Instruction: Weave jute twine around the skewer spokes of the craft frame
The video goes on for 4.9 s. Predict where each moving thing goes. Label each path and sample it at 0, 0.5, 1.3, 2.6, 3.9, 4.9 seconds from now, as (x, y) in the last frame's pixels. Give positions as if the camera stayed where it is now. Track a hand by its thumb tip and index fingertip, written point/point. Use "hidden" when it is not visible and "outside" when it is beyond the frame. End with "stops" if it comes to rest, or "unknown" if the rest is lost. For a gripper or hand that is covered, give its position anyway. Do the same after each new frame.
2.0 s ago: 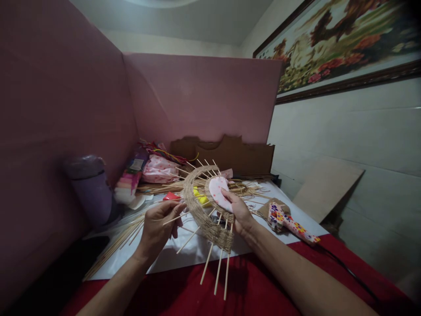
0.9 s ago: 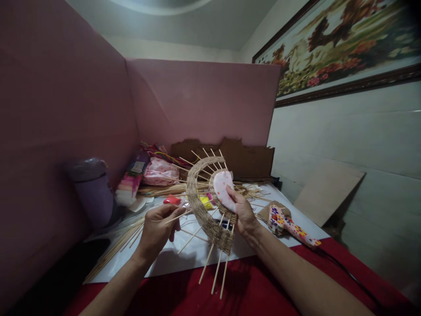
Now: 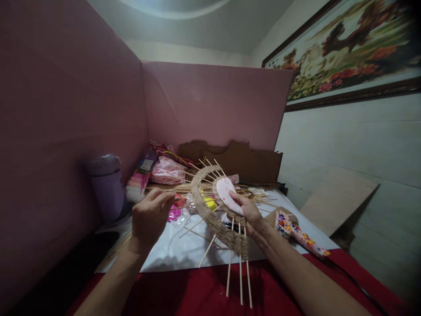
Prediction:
semicircular jute and skewer craft frame: (217, 207) (217, 211) (217, 213) (218, 213) (224, 223) (223, 219)
left hand: (176, 198)/(177, 197) (177, 199)/(177, 199) (182, 201)/(182, 202) (181, 204)/(176, 211) (181, 208)/(176, 210) (185, 205)/(185, 207)
right hand: (228, 193)/(223, 191) (229, 194)/(225, 194) (229, 195)/(224, 195) (229, 197)/(225, 198) (229, 205)/(228, 206) (231, 202)/(222, 203)

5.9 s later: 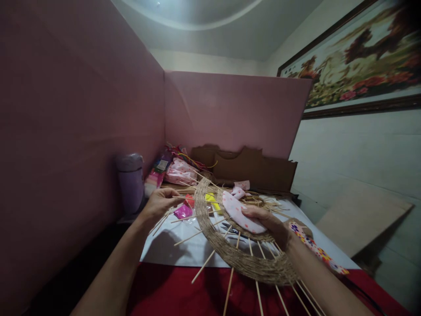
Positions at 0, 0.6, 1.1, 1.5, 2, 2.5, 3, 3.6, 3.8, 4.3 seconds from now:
semicircular jute and skewer craft frame: (236, 228) (235, 231) (235, 232) (234, 235) (233, 239) (233, 240) (233, 239) (231, 241) (231, 244) (243, 263)
left hand: (188, 197)/(182, 201) (183, 194)/(179, 200) (180, 195)/(176, 200) (182, 196)/(180, 199) (187, 200)/(187, 202) (186, 198)/(186, 200) (188, 198)/(188, 199) (185, 199)/(179, 199) (188, 199)/(182, 200) (185, 186)/(190, 194)
right hand: (242, 213)/(237, 215) (240, 214)/(238, 215) (240, 215)/(236, 213) (237, 217)/(236, 220) (236, 220)/(238, 224) (235, 220)/(236, 224) (235, 220)/(238, 224) (235, 222)/(234, 225) (238, 224)/(238, 227) (266, 257)/(259, 256)

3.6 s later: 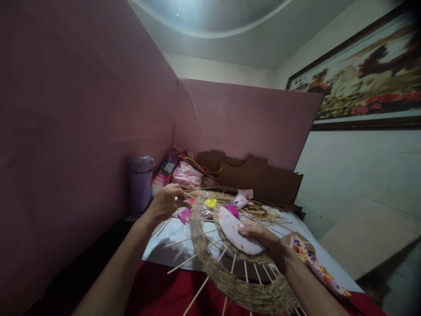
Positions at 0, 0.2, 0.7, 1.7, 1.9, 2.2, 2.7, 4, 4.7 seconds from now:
semicircular jute and skewer craft frame: (233, 250) (233, 252) (244, 267) (244, 267) (244, 267) (251, 263) (272, 257) (254, 252) (254, 252)
left hand: (191, 204)/(185, 204) (194, 204)/(188, 205) (193, 193)/(197, 200) (207, 212)/(205, 212) (207, 213)/(206, 213) (210, 215)/(213, 213) (210, 226)/(213, 224) (209, 229)/(218, 233) (214, 190)/(207, 192)
right hand: (239, 232)/(237, 234) (242, 234)/(240, 236) (268, 270)/(260, 268) (264, 272)/(249, 268) (264, 270)/(250, 267) (262, 257)/(250, 256) (278, 244)/(271, 251) (206, 185)/(206, 185) (189, 245)/(181, 246)

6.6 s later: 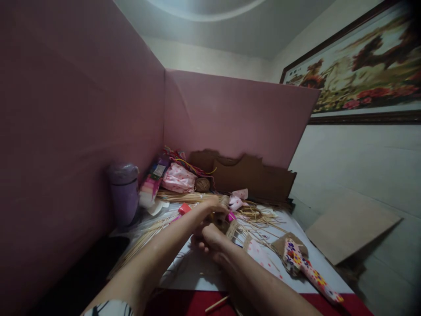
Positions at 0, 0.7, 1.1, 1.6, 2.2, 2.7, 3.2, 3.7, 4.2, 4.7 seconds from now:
long spool of jute twine: hidden hidden (180, 183) (170, 185) (164, 182) (163, 178) (148, 174) (171, 176) (149, 167) (171, 176)
right hand: (193, 233)/(190, 233) (197, 240)/(193, 247) (192, 222)/(198, 200) (191, 250)/(193, 259) (214, 216)/(213, 211) (192, 238)/(195, 248) (220, 227)/(220, 232) (181, 224)/(182, 230) (218, 222)/(217, 225) (178, 227)/(174, 216)

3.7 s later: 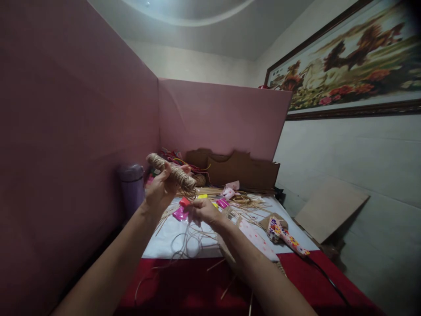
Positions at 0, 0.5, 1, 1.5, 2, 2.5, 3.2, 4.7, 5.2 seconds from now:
long spool of jute twine: (172, 172) (153, 165) (172, 172) (162, 171) (173, 172) (168, 177) (183, 181) (170, 179) (173, 186)
left hand: (169, 164)/(182, 163) (160, 160)/(164, 162) (171, 162)/(182, 165) (170, 167)/(169, 167) (173, 165)/(181, 166) (174, 172)/(173, 173) (181, 173)/(185, 175) (171, 171)/(175, 171) (177, 177)/(179, 178)
right hand: (184, 208)/(185, 214) (214, 208)/(213, 211) (182, 207)/(178, 201) (203, 196)/(206, 207) (193, 205)/(183, 211) unknown

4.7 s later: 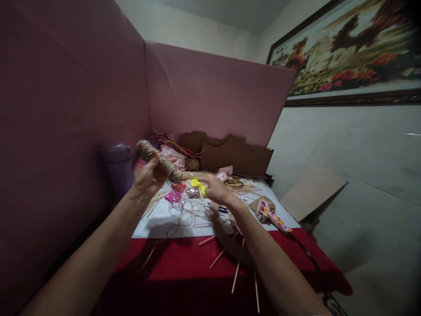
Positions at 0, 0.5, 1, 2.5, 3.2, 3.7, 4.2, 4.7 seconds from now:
long spool of jute twine: (160, 162) (163, 169) (159, 164) (165, 162) (169, 152) (160, 157) stops
left hand: (161, 153)/(165, 153) (167, 159)/(170, 160) (160, 155)/(162, 158) (167, 154)/(165, 155) (161, 147)/(165, 148) (162, 151)/(161, 153) stops
right hand: (198, 192)/(194, 186) (202, 169)/(201, 177) (217, 167)/(211, 171) (217, 157)/(213, 164) (191, 182)/(185, 169) (204, 188)/(205, 195) (213, 169)/(210, 169) (205, 168)/(199, 176)

